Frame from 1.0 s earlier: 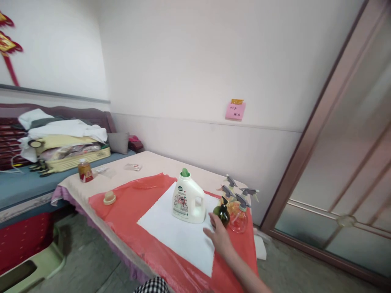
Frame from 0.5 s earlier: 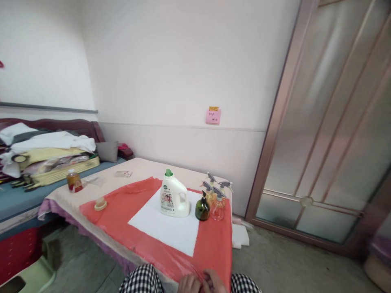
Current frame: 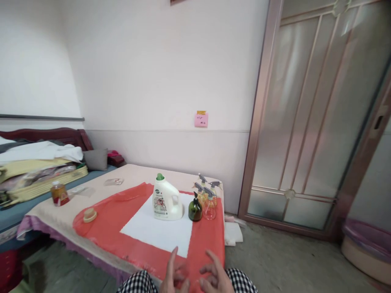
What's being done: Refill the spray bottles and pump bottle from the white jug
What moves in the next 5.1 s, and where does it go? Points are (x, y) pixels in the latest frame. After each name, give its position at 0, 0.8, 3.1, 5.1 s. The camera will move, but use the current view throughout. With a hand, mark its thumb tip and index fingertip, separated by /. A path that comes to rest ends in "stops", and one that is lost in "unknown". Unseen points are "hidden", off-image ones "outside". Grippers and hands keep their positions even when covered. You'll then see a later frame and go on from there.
dark green bottle with green label: (195, 211) (195, 211) outside hidden
black pump head with tube: (195, 195) (195, 195) (171, 264) (181, 250)
left hand: (182, 272)/(171, 245) (176, 266)/(160, 240) (184, 270)/(181, 268) (186, 260)/(185, 244)
right hand: (203, 274)/(208, 246) (209, 271)/(217, 236) (199, 285)/outside unknown

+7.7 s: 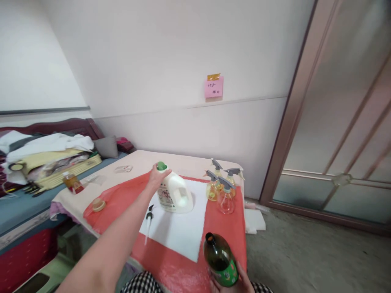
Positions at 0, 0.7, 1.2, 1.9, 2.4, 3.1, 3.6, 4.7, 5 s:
dark green bottle with green label: (221, 260) (230, 265) (207, 210) (175, 176) (165, 170) (159, 168) (159, 169) (217, 264) (201, 286)
black pump head with tube: (150, 215) (150, 215) (150, 215) (150, 215) (150, 215) (150, 215) (150, 215) (148, 210) (119, 234)
white jug with green spout: (173, 191) (178, 219) (174, 210) stops
left hand: (168, 170)/(158, 164) (170, 189)/(162, 185) (166, 206)/(152, 194) (172, 257)/(178, 249) (171, 254)/(177, 249) (172, 252)/(177, 250) (172, 252)/(178, 251) (150, 207)/(148, 210) (123, 232)/(123, 235)
right hand: (234, 260)/(220, 256) (241, 261)/(227, 259) (219, 207)/(213, 206) (175, 170)/(183, 164) (158, 168)/(170, 155) (151, 168)/(157, 153) (152, 170)/(158, 153) (228, 258)/(221, 251) (222, 284)/(205, 263)

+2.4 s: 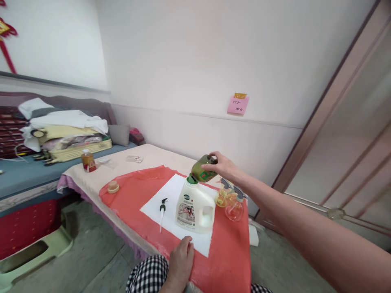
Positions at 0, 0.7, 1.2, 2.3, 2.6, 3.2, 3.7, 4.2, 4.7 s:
dark green bottle with green label: (204, 168) (199, 165) (199, 166) (239, 257) (228, 269) outside outside outside outside
black pump head with tube: (163, 207) (163, 207) (163, 207) (164, 201) (156, 215) (199, 264) (207, 287) (216, 286) (216, 276)
left hand: (189, 244)/(193, 240) (189, 242)/(193, 242) (188, 242)/(193, 243) (168, 199)/(165, 201) (164, 213)/(160, 216) (214, 272)/(202, 253) outside/(214, 273) outside/(208, 261) (221, 291)/(212, 261)
right hand: (202, 165)/(208, 156) (195, 164)/(197, 152) (196, 165)/(199, 153) (251, 253)/(242, 248) (253, 270)/(233, 254) outside/(262, 285) outside outside outside

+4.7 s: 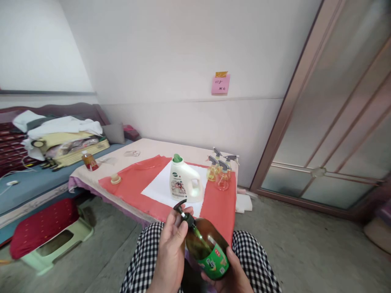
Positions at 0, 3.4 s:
dark green bottle with green label: (207, 248) (159, 167)
black pump head with tube: (185, 213) (156, 157)
left hand: (185, 220)/(185, 208) (184, 210)/(186, 208)
right hand: (224, 245)/(209, 239) (219, 178)/(228, 173)

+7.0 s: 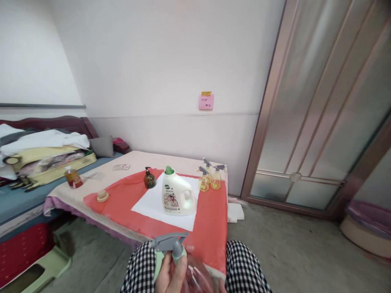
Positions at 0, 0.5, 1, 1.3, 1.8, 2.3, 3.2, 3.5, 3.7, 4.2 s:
clear pink spray bottle: hidden hidden (207, 235) (197, 189) (184, 169) (177, 163) (172, 158) stops
grey and pale green spray trigger head: (169, 244) (150, 235) (133, 224) (154, 224) (155, 224) stops
left hand: (182, 253)/(182, 245) (164, 236)/(168, 235) (146, 222)/(151, 227) (161, 228)/(160, 224) (163, 228)/(164, 227) stops

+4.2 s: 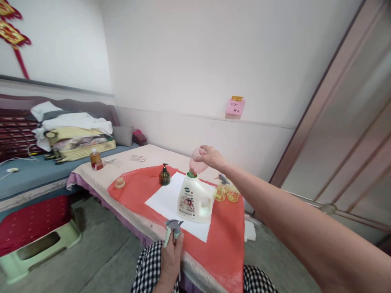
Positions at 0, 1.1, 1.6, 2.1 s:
clear pink spray bottle: (199, 161) hidden (206, 167) hidden

